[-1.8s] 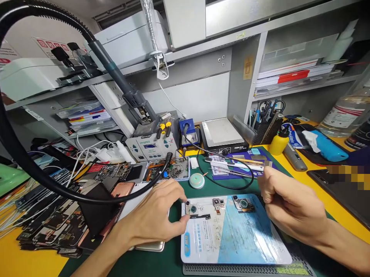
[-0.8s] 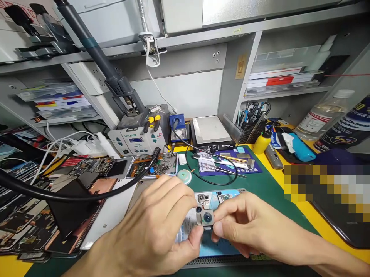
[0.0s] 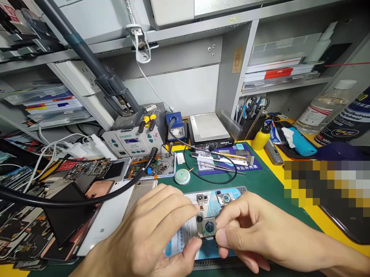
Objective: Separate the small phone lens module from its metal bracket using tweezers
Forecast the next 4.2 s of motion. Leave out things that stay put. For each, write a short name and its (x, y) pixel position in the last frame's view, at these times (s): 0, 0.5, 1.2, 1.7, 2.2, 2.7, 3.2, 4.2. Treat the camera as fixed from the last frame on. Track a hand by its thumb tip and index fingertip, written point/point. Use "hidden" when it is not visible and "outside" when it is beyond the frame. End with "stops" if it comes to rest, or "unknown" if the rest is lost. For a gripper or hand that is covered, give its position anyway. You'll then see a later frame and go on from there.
phone camera module in metal bracket with flex cable: (208, 226) (207, 229) (205, 214) (208, 222) (208, 229) (206, 230) (206, 226) (202, 230)
left hand: (192, 233)/(199, 214) (201, 246)/(202, 217) (180, 227)/(192, 213) (185, 229)/(193, 227) (180, 230)/(198, 225) (183, 235)/(201, 235) (188, 240)/(197, 214) (194, 237)/(197, 207)
right hand: (214, 242)/(222, 260) (215, 245)/(223, 261) (226, 220)/(212, 219) (245, 242)/(213, 221) (230, 229)/(213, 223) (226, 231)/(209, 224) (228, 231)/(212, 221) (230, 243)/(212, 229)

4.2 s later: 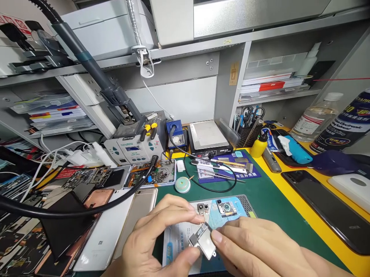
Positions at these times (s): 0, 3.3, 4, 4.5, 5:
phone camera module in metal bracket with flex cable: (203, 241) (205, 248) (206, 246) (209, 253) (211, 256)
left hand: (196, 248)/(199, 217) (187, 239)/(200, 232) (200, 251)/(201, 231) (203, 257)/(207, 239) (207, 265)/(207, 239)

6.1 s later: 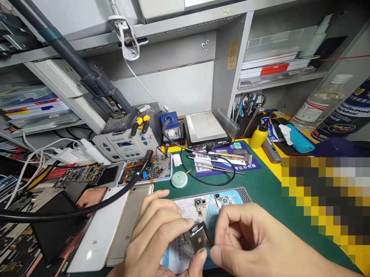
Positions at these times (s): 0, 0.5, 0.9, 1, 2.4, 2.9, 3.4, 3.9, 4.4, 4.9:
phone camera module in metal bracket with flex cable: (198, 238) (198, 236) (199, 242) (199, 243) (202, 253) (202, 251) (201, 247) (197, 238) stops
left hand: (190, 240)/(193, 227) (189, 238)/(193, 226) (190, 245)/(195, 231) (192, 245)/(196, 230) (200, 259)/(198, 235) (204, 256)/(199, 235) (202, 255)/(197, 232) (193, 244)/(193, 228) (192, 239)/(193, 225) (193, 239)/(194, 227)
right hand: (209, 261)/(227, 256) (208, 255)/(226, 258) (223, 250)/(225, 261) (223, 245)/(223, 259) (213, 253)/(219, 263) (213, 270)/(233, 276) (216, 263)/(231, 275) (214, 248)/outside (219, 262)/(226, 273) (222, 266)/(227, 268)

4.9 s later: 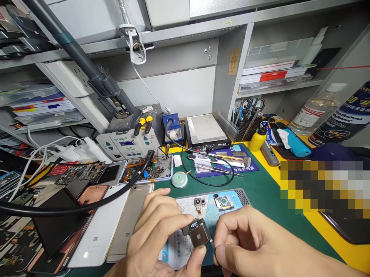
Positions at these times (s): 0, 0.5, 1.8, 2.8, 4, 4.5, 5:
phone camera module in metal bracket with flex cable: (197, 233) (198, 236) (197, 235) (200, 240) (208, 265) (204, 249) (202, 232)
left hand: (192, 235)/(194, 223) (194, 239)/(195, 227) (192, 237)/(193, 223) (196, 246)/(196, 232) (202, 271)/(205, 248) (201, 266)/(203, 231) (197, 247)/(197, 207)
right hand: (220, 262)/(225, 263) (218, 255)/(224, 268) (218, 274)/(223, 262) (213, 255)/(222, 258) (224, 265)/(232, 274) (212, 243)/(228, 258) (206, 235)/(218, 255)

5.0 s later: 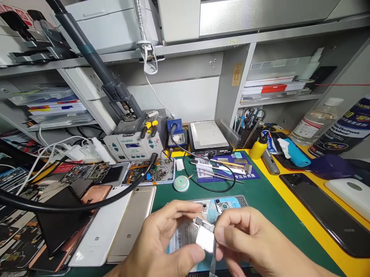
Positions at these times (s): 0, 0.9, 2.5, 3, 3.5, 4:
phone camera module in metal bracket with flex cable: (204, 235) (196, 207) (145, 173) (148, 175) (147, 179) (143, 188)
thin gold-handled tool: (230, 164) (230, 164) (230, 164) (228, 164) (238, 161) (228, 150)
left hand: (200, 249)/(200, 210) (194, 202)/(197, 190) (143, 172)/(142, 173) (147, 172)/(146, 173) (146, 174)/(149, 174) (139, 182)/(158, 178)
right hand: (209, 237)/(219, 258) (224, 206)/(225, 221) (238, 162)/(236, 155) (234, 167)/(232, 161) (247, 159)/(245, 153) (219, 152)/(218, 146)

